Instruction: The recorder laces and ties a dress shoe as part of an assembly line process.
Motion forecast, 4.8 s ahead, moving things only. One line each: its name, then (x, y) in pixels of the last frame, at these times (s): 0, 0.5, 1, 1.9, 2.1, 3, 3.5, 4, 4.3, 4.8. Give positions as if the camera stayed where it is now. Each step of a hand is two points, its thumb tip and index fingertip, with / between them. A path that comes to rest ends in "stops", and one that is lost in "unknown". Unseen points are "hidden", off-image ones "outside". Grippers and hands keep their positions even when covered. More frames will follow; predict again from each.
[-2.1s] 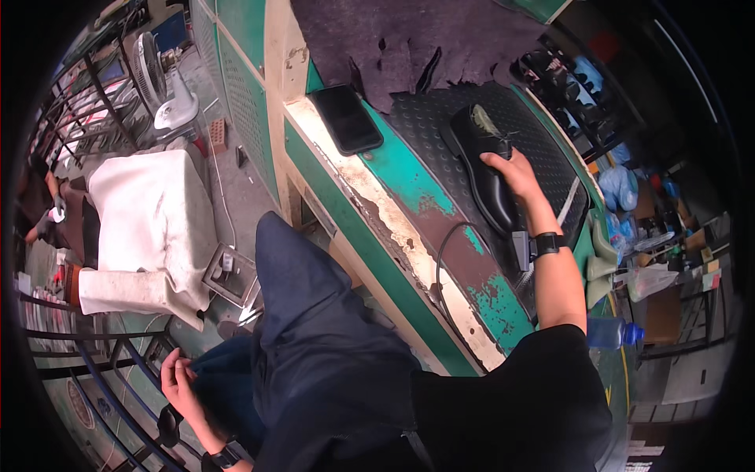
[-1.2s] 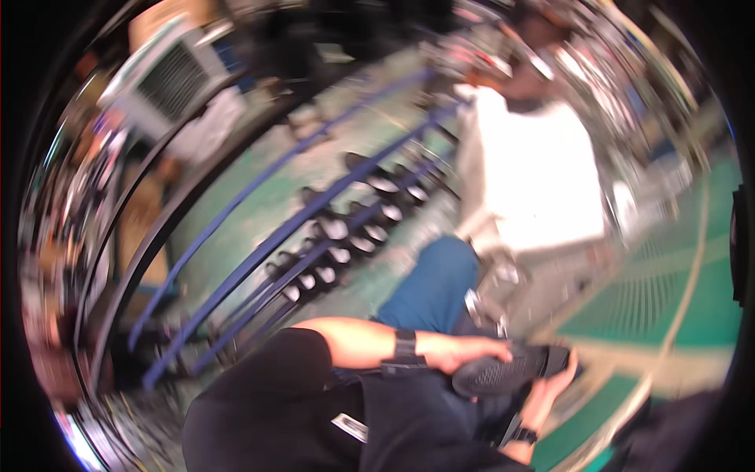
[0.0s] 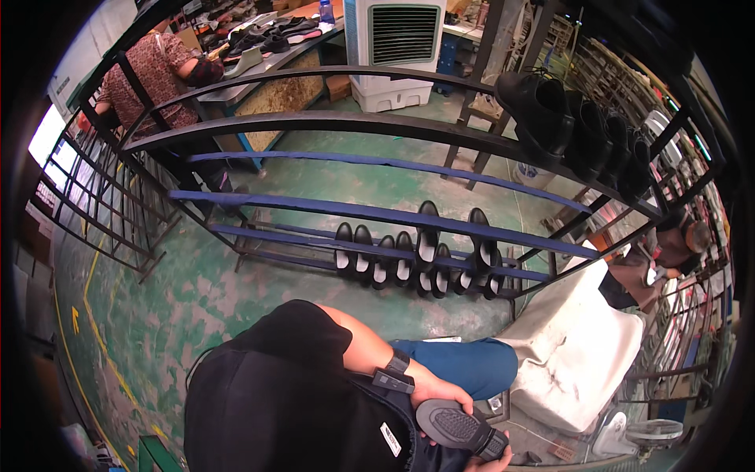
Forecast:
black leather dress shoe: (462, 430) (456, 428) (476, 438) (485, 446) (487, 454) (483, 298) (481, 328) (467, 232) (461, 229) (461, 229)
green plastic shoe last: hidden hidden hidden hidden hidden (603, 395) (591, 299) (591, 299) (591, 299) hidden
left hand: (470, 416)/(460, 436) (465, 407)/(455, 431) (490, 421)/(482, 449) (502, 438)/(495, 459) (499, 443)/(491, 461) (459, 331)/(494, 320) (469, 348)/(484, 323) (460, 272)/(471, 260) (474, 304)/(481, 300) (498, 341)/(501, 343)
right hand: (522, 444)/(520, 430) (513, 448)/(514, 432) (522, 446)/(525, 430) (515, 402)/(505, 383) (514, 373)/(502, 356) (575, 423)/(569, 403) (489, 350)/(495, 330) (494, 389)/(493, 375) (517, 399)/(519, 382) unknown

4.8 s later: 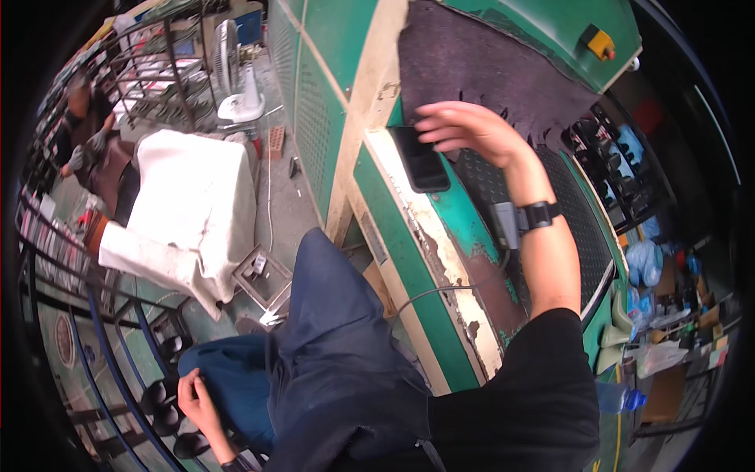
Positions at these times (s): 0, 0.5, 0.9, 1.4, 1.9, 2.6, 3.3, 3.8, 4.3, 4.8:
black leather dress shoe: hidden hidden hidden hidden hidden (389, 286) (287, 356) (279, 369) (274, 346) (281, 344)
left hand: (195, 379)/(195, 371) (201, 368)/(200, 360) (212, 358)/(209, 352) (208, 354)/(204, 348) (209, 346)/(206, 341) (352, 399)/(340, 286) (257, 373)/(289, 354) (260, 388)/(291, 361) (246, 366)/(275, 343) (260, 373)/(283, 349)
right hand: (448, 114)/(428, 116) (514, 135)/(512, 135) (298, 72)/(292, 70) (200, 145)/(192, 144) (127, 215)/(117, 211) (502, 204)/(414, 168) (260, 283)/(254, 294) (256, 302)/(251, 312) (259, 263)/(246, 281) (259, 246)/(240, 268)

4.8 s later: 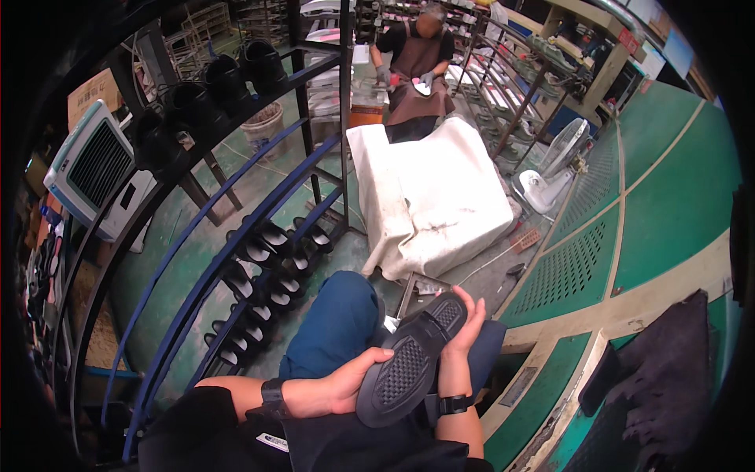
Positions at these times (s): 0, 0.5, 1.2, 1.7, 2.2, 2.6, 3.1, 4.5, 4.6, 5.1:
black leather dress shoe: (410, 359) (390, 316) (301, 295) (291, 322) (209, 290) (215, 290) (218, 288) hidden hidden hidden
green plastic shoe last: hidden (415, 364) (464, 190) (372, 179) (372, 179) (372, 179) (372, 179) hidden hidden hidden
left hand: (387, 356)/(414, 366) (312, 373)/(354, 351) (260, 368)/(268, 302) (294, 331)/(288, 323) (241, 315)/(238, 304) (260, 300)/(251, 300) (249, 304)/(251, 292) (245, 241)/(244, 214) (245, 239)/(243, 214) (246, 240)/(241, 225)
right hand: (477, 299)/(452, 292) (442, 342)/(406, 335) (474, 231)/(459, 222) (310, 309)/(301, 304) (353, 309)/(344, 306) (389, 314)/(381, 310) (411, 322)/(405, 317) (461, 391)/(458, 370) stops

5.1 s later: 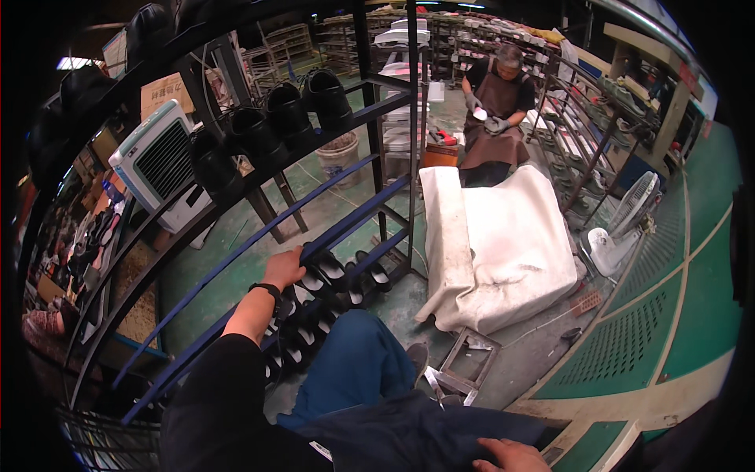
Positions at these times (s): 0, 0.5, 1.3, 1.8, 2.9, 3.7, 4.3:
left hand: (301, 268)/(298, 253) (312, 258)/(301, 254) (310, 255)/(300, 257) stops

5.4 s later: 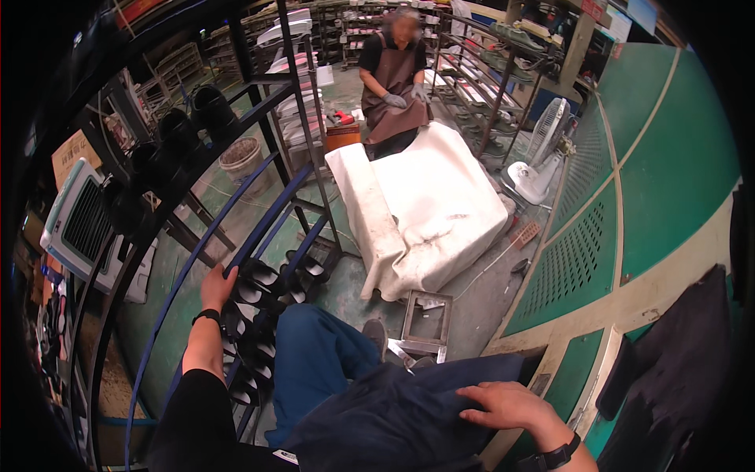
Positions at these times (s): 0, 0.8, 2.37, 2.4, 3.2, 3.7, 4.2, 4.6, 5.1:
black laced shoe without outsole: hidden hidden (259, 383) (260, 383) (292, 324) (404, 393) (405, 415) (395, 407) (389, 400)
green plastic shoe last: hidden hidden (233, 465) (232, 462) (222, 317) (401, 340) hidden hidden hidden
left hand: (236, 269)/(223, 273) (235, 268)/(222, 272) (211, 402)/(237, 387) (213, 406)/(240, 393) (259, 355)/(295, 301) (380, 360)/(420, 377) (392, 396)/(396, 381) (385, 387)/(397, 378) (387, 373)/(398, 372)
right hand: (465, 415)/(464, 392) (465, 416)/(464, 393) (426, 408)/(422, 357) (410, 396)/(408, 330) (377, 350)/(372, 328) (454, 340)/(435, 322) (457, 369)/(453, 365) (444, 356)/(441, 354) (443, 353)/(444, 347)

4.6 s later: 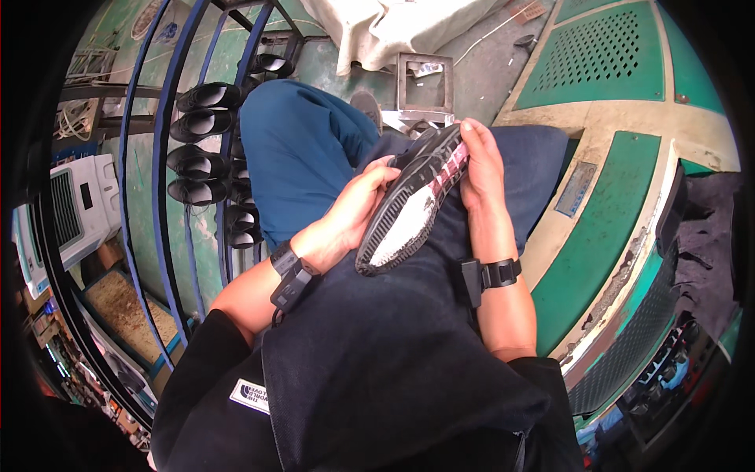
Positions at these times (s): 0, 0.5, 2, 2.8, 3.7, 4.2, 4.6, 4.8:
black laced shoe without outsole: (414, 198) (405, 190) (404, 195) (428, 192) (54, 305) (118, 340) (131, 418) (131, 418)
green plastic shoe last: hidden hidden hidden hidden (306, 108) (328, 96) (312, 80) (285, 159)
left hand: (398, 171)/(411, 157) (396, 152)/(410, 148) (379, 164)/(425, 180) (389, 202)/(423, 192) unknown
right hand: (468, 123)/(462, 121) (466, 119)/(465, 112) (451, 84)/(428, 98) (480, 99)/(462, 96) (395, 142)/(329, 173) (411, 125)/(329, 148) (397, 93)/(308, 133) (365, 180)/(302, 204)

